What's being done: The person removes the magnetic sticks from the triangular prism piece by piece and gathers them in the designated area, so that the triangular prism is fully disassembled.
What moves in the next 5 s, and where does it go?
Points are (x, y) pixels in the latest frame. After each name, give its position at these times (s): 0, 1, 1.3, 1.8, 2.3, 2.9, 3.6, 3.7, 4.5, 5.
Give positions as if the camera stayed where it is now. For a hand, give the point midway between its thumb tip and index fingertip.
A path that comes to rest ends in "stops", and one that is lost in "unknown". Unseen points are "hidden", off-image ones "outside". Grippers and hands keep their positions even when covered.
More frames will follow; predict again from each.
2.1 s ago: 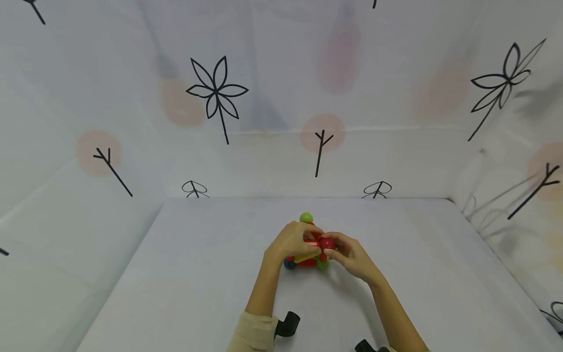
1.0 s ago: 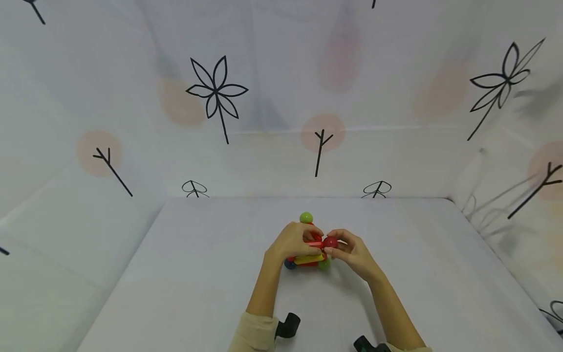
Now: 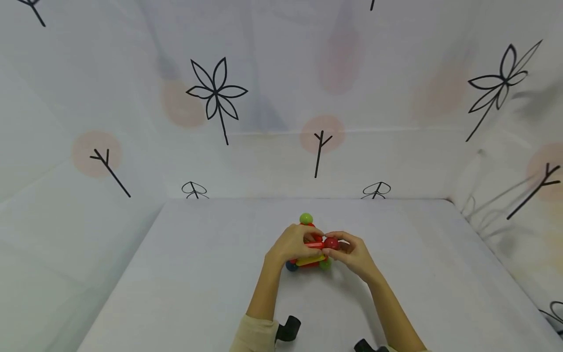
red magnetic ball: (331, 244) (332, 244) (333, 244) (353, 235) (360, 233) (353, 222) (348, 220) stops
right hand: (333, 246) (335, 245) (335, 244) (356, 234) (367, 231) (362, 219) (358, 219) (359, 219) (354, 229) (328, 234)

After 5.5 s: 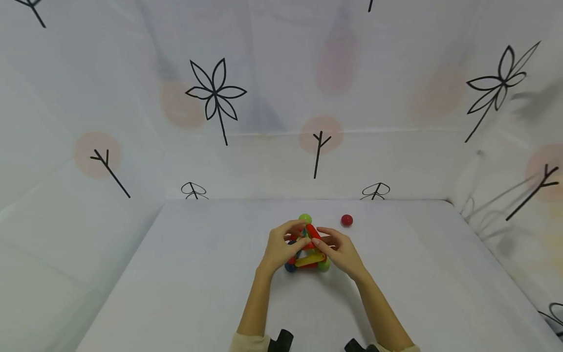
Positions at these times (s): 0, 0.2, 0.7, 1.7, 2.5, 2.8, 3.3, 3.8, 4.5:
left hand: (316, 232) (310, 230) (304, 233) (310, 242) (308, 240) (307, 238) (308, 229) (308, 223) (314, 219)

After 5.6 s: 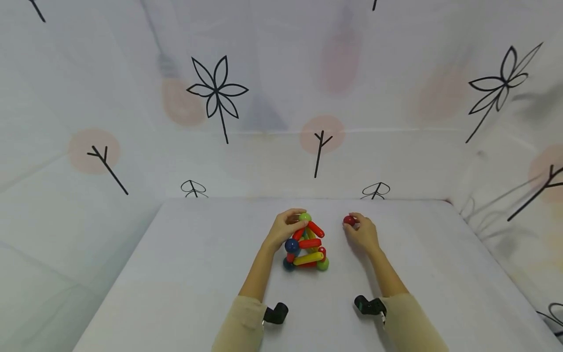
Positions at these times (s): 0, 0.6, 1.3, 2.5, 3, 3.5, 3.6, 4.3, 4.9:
red magnetic stick: (316, 230) (316, 230) (316, 230) (316, 230) (316, 230) (317, 229) (316, 229) (322, 223) (322, 219)
right hand: (357, 220) (355, 215) (350, 215) (354, 217) (350, 217) (323, 231) (323, 231) (329, 223) (329, 219)

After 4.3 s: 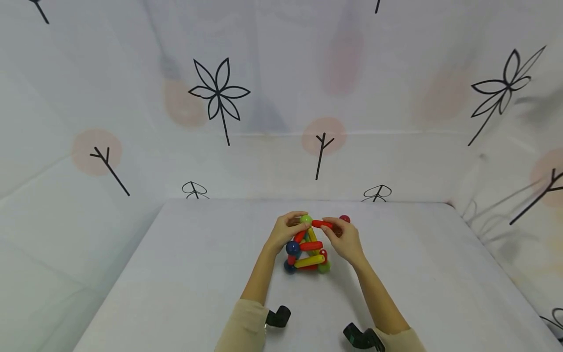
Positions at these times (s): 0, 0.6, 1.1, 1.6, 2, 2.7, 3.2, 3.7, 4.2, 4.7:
red magnetic stick: (323, 225) (323, 221) (325, 222) (356, 217) (390, 226) (389, 236) (392, 239) (386, 236) stops
right hand: (330, 225) (330, 221) (332, 223) (364, 219) (398, 228) (401, 238) (403, 240) (399, 238) (397, 238) (394, 239)

